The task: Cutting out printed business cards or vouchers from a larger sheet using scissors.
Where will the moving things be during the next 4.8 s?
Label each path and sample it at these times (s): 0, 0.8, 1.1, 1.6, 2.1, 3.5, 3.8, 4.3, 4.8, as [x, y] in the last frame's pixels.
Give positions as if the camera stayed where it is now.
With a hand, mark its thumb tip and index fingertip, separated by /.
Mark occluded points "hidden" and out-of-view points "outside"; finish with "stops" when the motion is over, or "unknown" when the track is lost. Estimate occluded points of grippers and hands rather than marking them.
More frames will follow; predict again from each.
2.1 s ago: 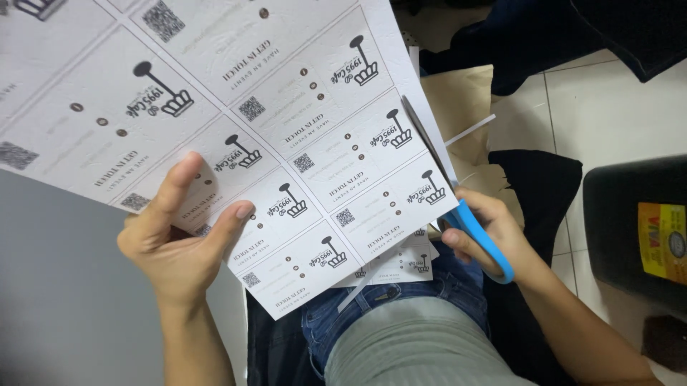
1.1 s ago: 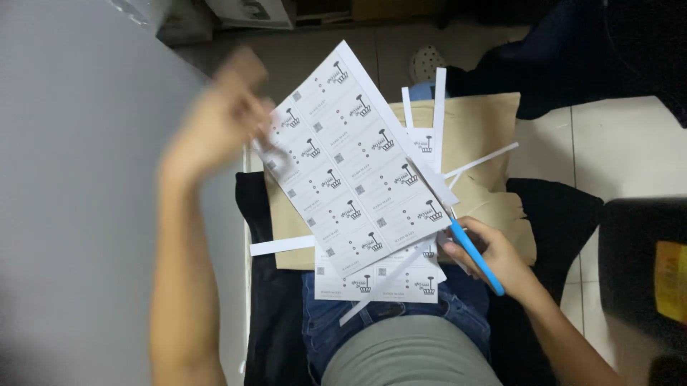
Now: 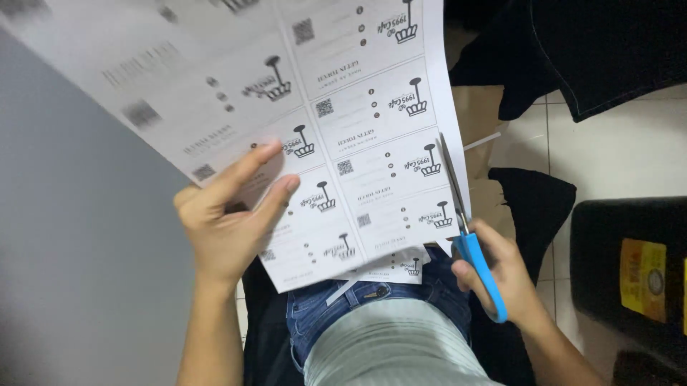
printed business card sheet: [306, 123] [313, 154] stops
blue-handled scissors: [465, 233] [478, 226] [477, 225] [475, 222] [472, 216] [471, 197] [468, 185] [466, 186] [464, 179]
left hand: [292, 179]/[265, 146] [295, 206]/[261, 171] [294, 206]/[261, 171] [293, 205]/[259, 170] [290, 204]/[256, 167] [292, 206]/[260, 167] [293, 207]/[260, 169] [291, 207]/[257, 168] [287, 210]/[257, 173]
right hand: [449, 265]/[455, 250] [458, 265]/[449, 244] [455, 263]/[450, 243] [454, 261]/[444, 234] [452, 255]/[447, 231] [445, 238]/[443, 224] [441, 235]/[438, 213] [444, 227]/[442, 218] [448, 217]/[445, 213]

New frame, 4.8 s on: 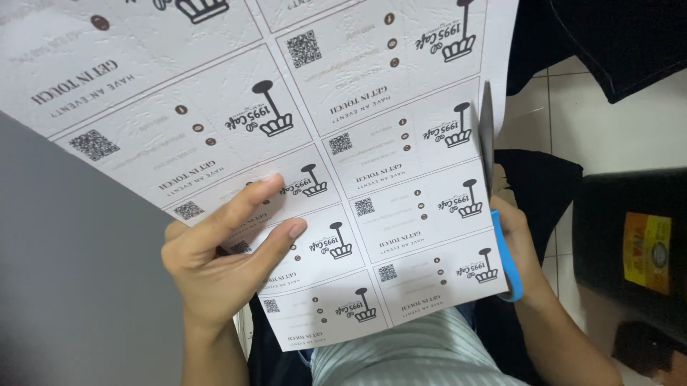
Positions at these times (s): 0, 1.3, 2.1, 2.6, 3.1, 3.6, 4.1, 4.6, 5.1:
printed business card sheet: [324, 155] [326, 155] [319, 150] [310, 140] [311, 139] [318, 143] [319, 144] [319, 145] [321, 151]
blue-handled scissors: [492, 195] [491, 180] [489, 169] [486, 166] [486, 159] [482, 141] [483, 132] [485, 129] [489, 117]
left hand: [293, 222]/[261, 180] [297, 223]/[268, 184] [297, 226]/[265, 184] [295, 231]/[264, 186] [295, 231]/[267, 188] [295, 229]/[269, 184] [297, 235]/[271, 192] [298, 234]/[273, 191] [300, 241]/[276, 195]
right hand: [468, 235]/[465, 229] [458, 229]/[460, 221] [455, 222]/[455, 211] [454, 209]/[452, 209] [446, 209]/[452, 203] [445, 195]/[448, 193] [449, 185]/[450, 189] [454, 187]/[447, 184] [457, 174]/[451, 177]

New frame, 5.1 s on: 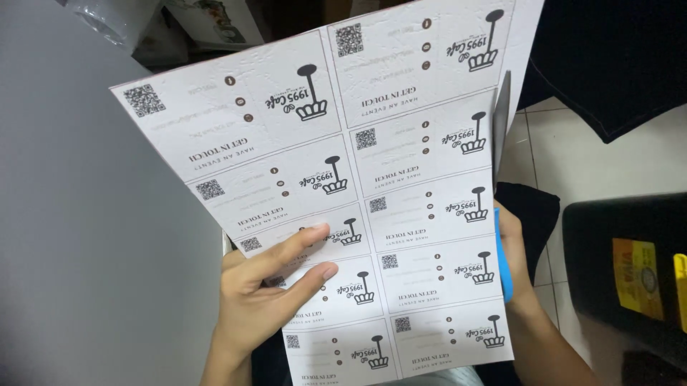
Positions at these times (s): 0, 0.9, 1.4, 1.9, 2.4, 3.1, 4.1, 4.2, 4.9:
printed business card sheet: [359, 198] [362, 199] [358, 200] [362, 200] [354, 194] [356, 196] [359, 200] [358, 201] [352, 244]
blue-handled scissors: [497, 188] [500, 168] [498, 169] [500, 156] [492, 134] [498, 114] [498, 117] [498, 118] [481, 190]
left hand: [330, 272]/[318, 229] [332, 274]/[320, 231] [328, 275]/[316, 233] [328, 275]/[318, 232] [322, 273]/[313, 232] [323, 279]/[315, 239] [326, 283]/[319, 240] [325, 283]/[319, 242] [312, 313]/[305, 266]
right hand: [467, 232]/[462, 234] [466, 225]/[461, 226] [463, 217]/[459, 212] [434, 222]/[432, 218] [427, 222]/[424, 216] [422, 217]/[419, 209] [432, 182]/[427, 163] [432, 181]/[427, 162] [463, 210]/[465, 214]

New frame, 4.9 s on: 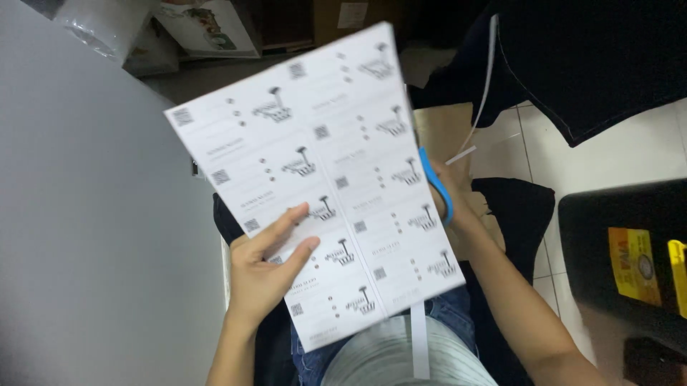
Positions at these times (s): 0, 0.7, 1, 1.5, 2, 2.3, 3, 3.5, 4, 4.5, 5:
printed business card sheet: [333, 188] [334, 212] [381, 227] [404, 220] [459, 231] [458, 241] [444, 232] [379, 196] [387, 208] [410, 215] [430, 189]
blue-handled scissors: [425, 161] [518, 234] [519, 232] [536, 242] [551, 236] [543, 246] [553, 244] [556, 115] [507, 48] [546, 197] [592, 214]
left hand: [313, 247]/[302, 208] [331, 262]/[310, 235] [360, 268]/[342, 226] [334, 248]/[318, 216] [350, 260]/[328, 238] [358, 271]/[324, 236] [384, 271]/[354, 228] [348, 244]/[309, 222] [279, 241]/[232, 187] [329, 230]/[332, 217] [309, 229]/[298, 174]
right hand: [416, 178]/[419, 184] [506, 262]/[484, 251] [480, 274]/[486, 233] [482, 272]/[498, 237] [525, 273]/[537, 242] [522, 275]/[534, 240] [509, 277]/[522, 247] [502, 195]/[499, 151] [474, 109]/[447, 72] [513, 224]/[518, 197] [536, 226]/[560, 203]

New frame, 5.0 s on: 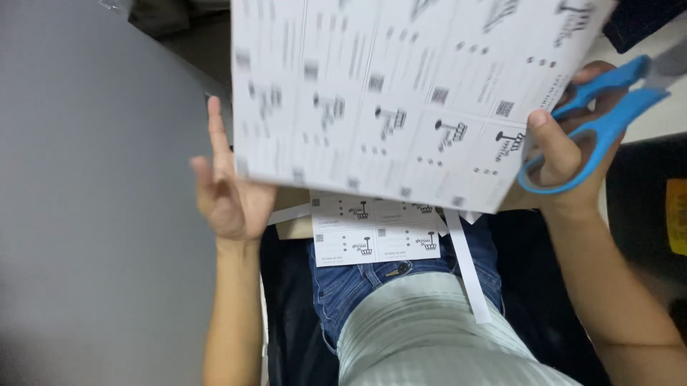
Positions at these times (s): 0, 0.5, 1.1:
printed business card sheet: [392, 96] [340, 110] [287, 117]
blue-handled scissors: [617, 96] [597, 71] [550, 65]
left hand: [232, 173]/[224, 103] [109, 209]/[87, 107] [213, 157]/[184, 125]
right hand: [534, 126]/[569, 87] [510, 120]/[536, 71] [490, 106]/[510, 59]

